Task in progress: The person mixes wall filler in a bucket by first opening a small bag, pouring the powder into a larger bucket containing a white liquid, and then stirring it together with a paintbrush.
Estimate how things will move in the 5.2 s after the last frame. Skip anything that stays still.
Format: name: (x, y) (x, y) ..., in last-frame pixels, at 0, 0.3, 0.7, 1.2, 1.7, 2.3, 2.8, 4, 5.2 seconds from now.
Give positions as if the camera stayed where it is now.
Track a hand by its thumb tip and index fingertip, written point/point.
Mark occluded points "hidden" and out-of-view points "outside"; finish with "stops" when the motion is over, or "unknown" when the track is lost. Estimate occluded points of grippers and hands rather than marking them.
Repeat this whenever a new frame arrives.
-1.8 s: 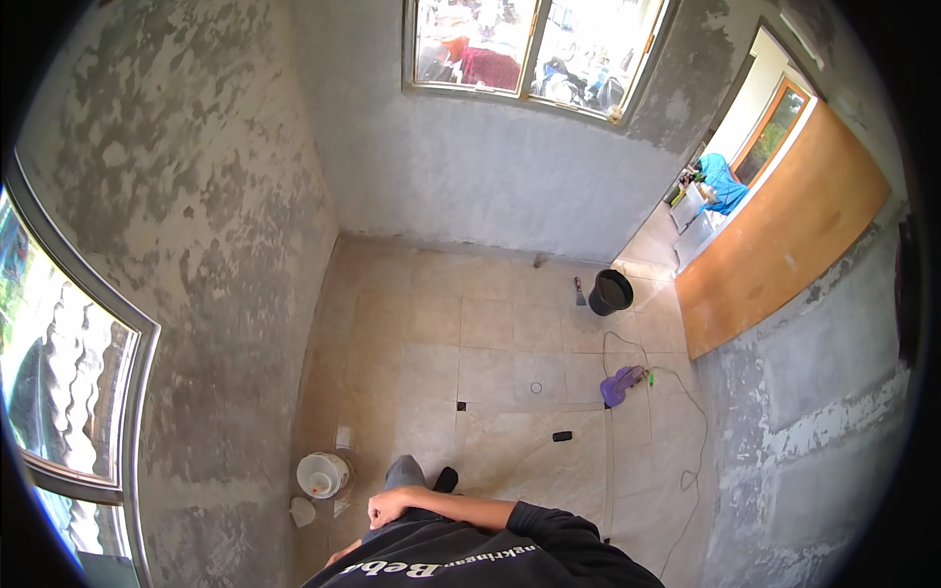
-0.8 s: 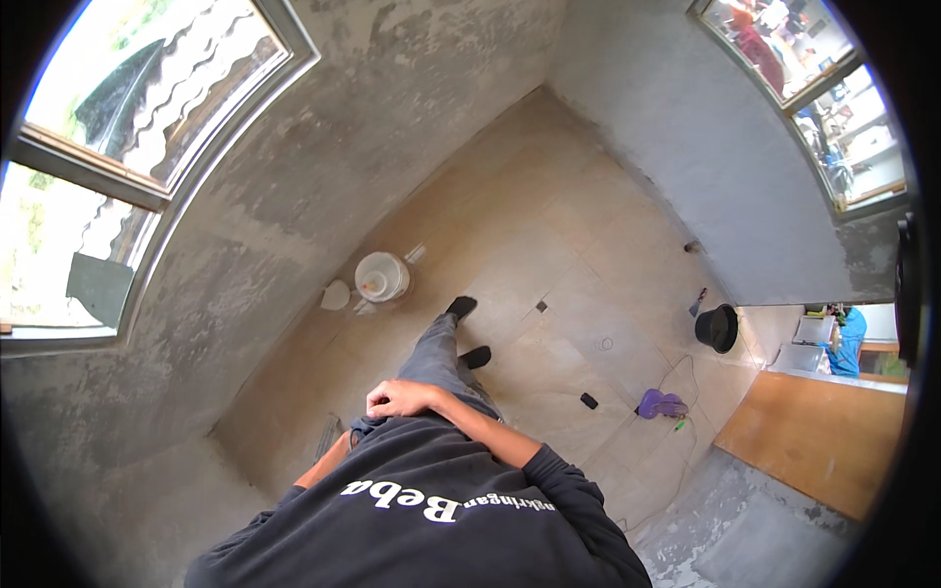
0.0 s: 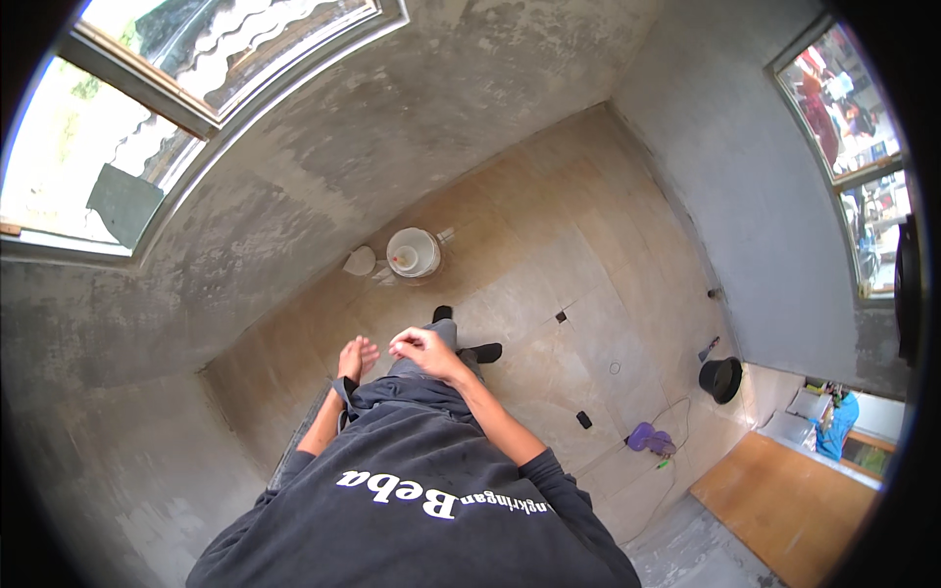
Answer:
white plastic bucket: (413, 253) (413, 253) (413, 253) (413, 253) (412, 253) (508, 263) (611, 292) (707, 285) (700, 292)
small translucent plastic cup: (407, 256) (407, 256) (407, 256) (407, 256) (407, 258) (500, 268) (597, 292) (727, 308) (701, 320)
paintbrush with red-tipped handle: (400, 260) (400, 260) (400, 260) (400, 260) (399, 261) (490, 267) (592, 289) (733, 301) (709, 321)
left hand: (359, 336)/(367, 340) (385, 297)/(391, 304) (366, 291)/(372, 299) (380, 263)/(378, 262) (381, 263)/(386, 255) (461, 262)/(468, 255) (574, 276)/(581, 262) (684, 273)/(689, 266) (692, 275)/(693, 274)
right hand: (396, 345)/(391, 344) (449, 315)/(445, 314) (453, 309)/(451, 310) (425, 285)/(442, 282) (426, 279)/(436, 270) (513, 297)/(527, 292) (587, 306)/(597, 299) (715, 318)/(716, 319) (697, 328)/(705, 324)

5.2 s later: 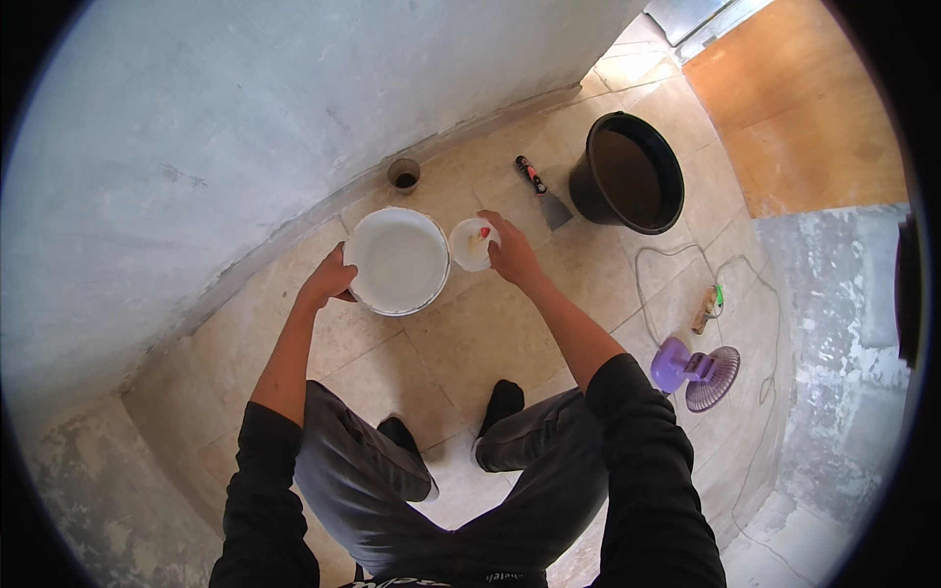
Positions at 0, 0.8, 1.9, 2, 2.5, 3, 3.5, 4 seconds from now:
white plastic bucket: (396, 260) (398, 262) (383, 453) stops
small translucent plastic cup: (473, 244) (469, 268) stops
round wooden stool: outside outside outside outside outside outside outside (322, 531)
knotted plastic bag of white powder: outside outside outside outside outside outside outside (278, 455)
left hand: (354, 271)/(355, 245) (358, 273)/(359, 245) (281, 562)/(286, 553) (298, 585)/(302, 577) outside outside outside (324, 560)/(326, 548)
right hand: (492, 242)/(484, 217) (487, 203)/(502, 202) (273, 501)/(275, 497) (279, 520)/(280, 517) outside outside outside (258, 499)/(263, 494)

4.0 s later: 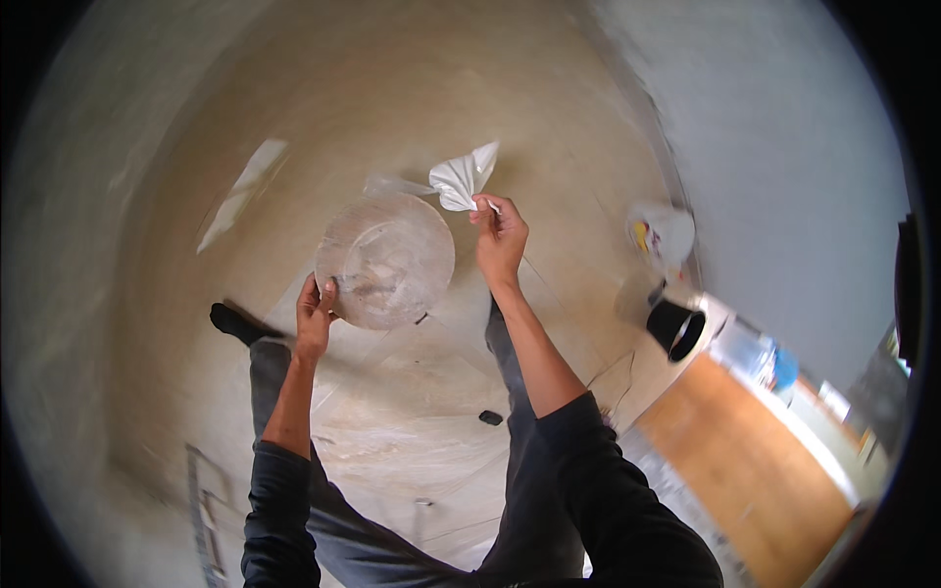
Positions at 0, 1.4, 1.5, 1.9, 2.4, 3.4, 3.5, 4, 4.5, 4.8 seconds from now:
white plastic bucket: (660, 235) (660, 235) (660, 235) (660, 235) (660, 235) (553, 273) (554, 277) (569, 310) stops
round wooden stool: (385, 260) (412, 248) (449, 290) (445, 280) stops
knotted plastic bag of white powder: (462, 176) (499, 343) (494, 345) (514, 353) (521, 373) (502, 351) (495, 354) (502, 370) (497, 375) (505, 377)
left hand: (331, 281)/(335, 269) (360, 260)/(329, 239) (435, 312)/(429, 268) (495, 348)/(507, 326) (529, 331)/(522, 315) (538, 314)/(509, 308) (537, 318)/(507, 315) (541, 325)/(523, 327) (534, 331)/(521, 339) (536, 349)/(525, 343)
right hand: (482, 199)/(476, 198) (501, 354)/(498, 352) (497, 355)/(493, 351) (522, 351)/(521, 345) (555, 342)/(549, 336) (564, 316)/(586, 301) (563, 316)/(584, 302) (543, 326)/(529, 319) (553, 310)/(535, 311) (557, 304)/(540, 308)

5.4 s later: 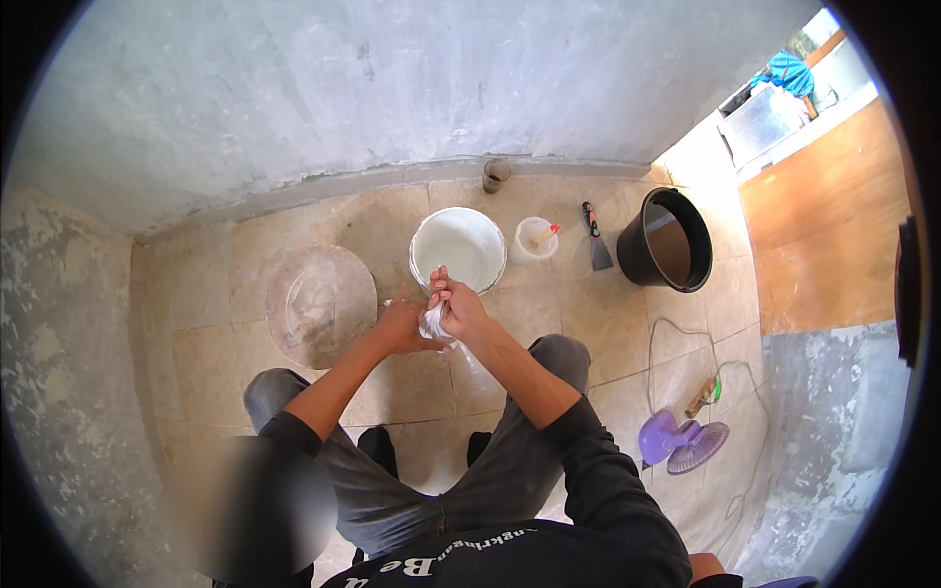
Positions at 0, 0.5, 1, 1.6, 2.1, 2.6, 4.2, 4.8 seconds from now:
knotted plastic bag of white powder: (437, 322) (429, 353) (421, 345) (415, 335) (414, 336) (416, 338) (382, 330) (400, 337)
left hand: (443, 348)/(436, 307) (443, 325)/(443, 314) (436, 312)/(440, 312) (419, 297)/(430, 298) (424, 295)/(437, 303) (426, 297)/(437, 306) (401, 292)/(409, 297) (401, 296)/(405, 294)
right hand: (439, 276)/(439, 269) (441, 259)/(435, 262) (444, 256)/(430, 263) (425, 260)/(409, 277) (422, 263)/(409, 282) (424, 261)/(411, 281) (410, 250)/(394, 267) (418, 257)/(401, 270)

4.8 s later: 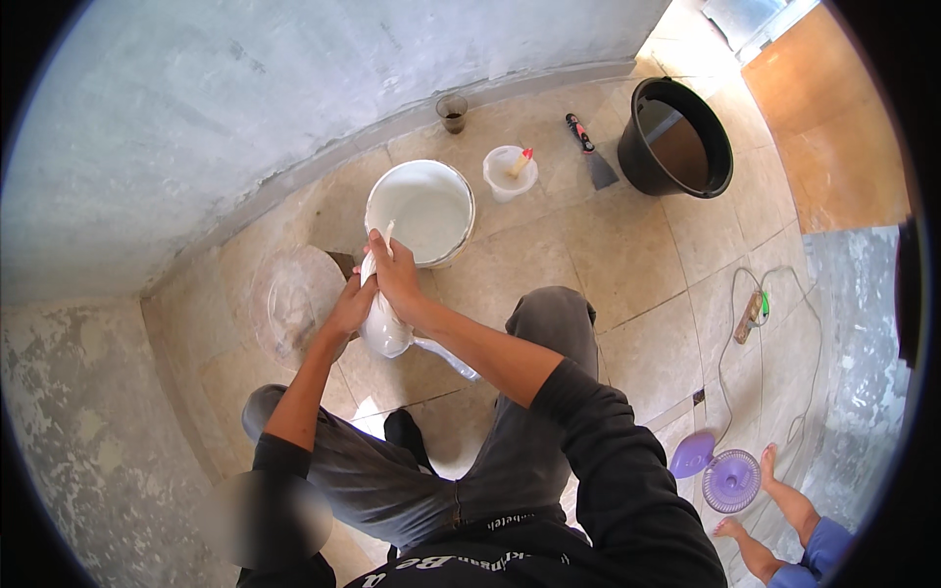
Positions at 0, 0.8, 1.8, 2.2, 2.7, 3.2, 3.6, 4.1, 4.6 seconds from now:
knotted plastic bag of white powder: (384, 320) (386, 320) (391, 317) (379, 322) (384, 322) (390, 321) (390, 321) (390, 316) (403, 316)
left hand: (374, 276)/(383, 271) (380, 280)/(389, 276) (388, 284)/(388, 285) (378, 276)/(379, 288) (380, 277)/(376, 287) (386, 272)/(378, 287) (386, 277)/(376, 290) (384, 270)/(375, 287) (403, 279)/(392, 288)
right hand: (373, 232)/(364, 249) (390, 229)/(369, 247) (399, 223)/(377, 240) (379, 221)/(366, 244) (376, 223)/(370, 244) (377, 218)/(367, 246) (383, 216)/(366, 248) (386, 231)/(368, 243) (404, 226)/(387, 239)

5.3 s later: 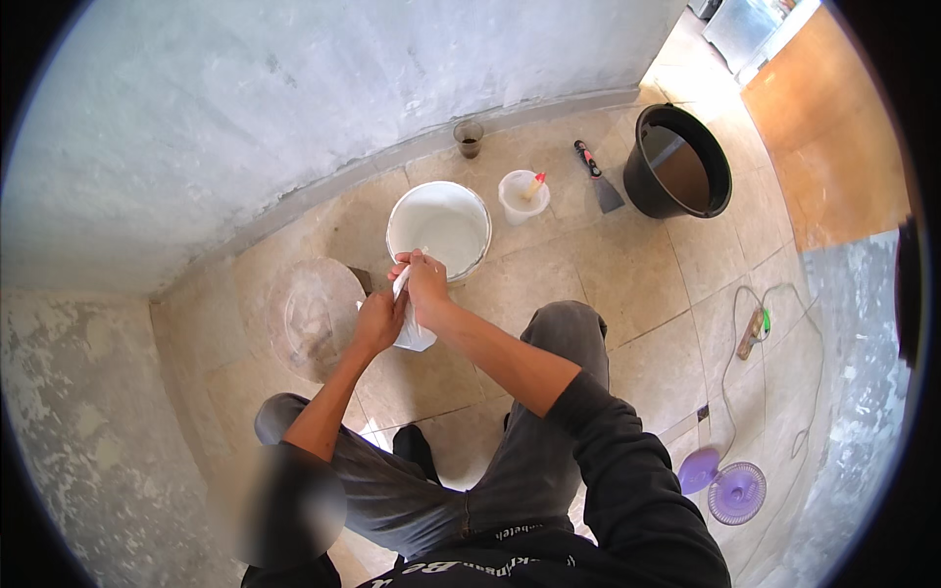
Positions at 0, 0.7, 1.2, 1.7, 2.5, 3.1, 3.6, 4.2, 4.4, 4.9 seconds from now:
white plastic bucket: (438, 231) (438, 231) (438, 231) (438, 231) (441, 222) (466, 241) (450, 246) (429, 220) stops
left hand: (405, 292)/(400, 302) (408, 295)/(404, 297) (424, 298)/(423, 279) (423, 304)/(423, 300) (414, 238)/(409, 242) (442, 264)/(429, 256) (433, 263)/(423, 253) (414, 249)/(403, 240) stops
right hand: (418, 248)/(400, 257) (417, 243)/(395, 253) (416, 267)/(409, 274) (415, 294)/(412, 283) (446, 239)/(446, 228) (503, 263)/(481, 261) (488, 306)/(481, 298) (473, 329)/(485, 316) (463, 314)/(474, 304) (427, 316)/(433, 310)

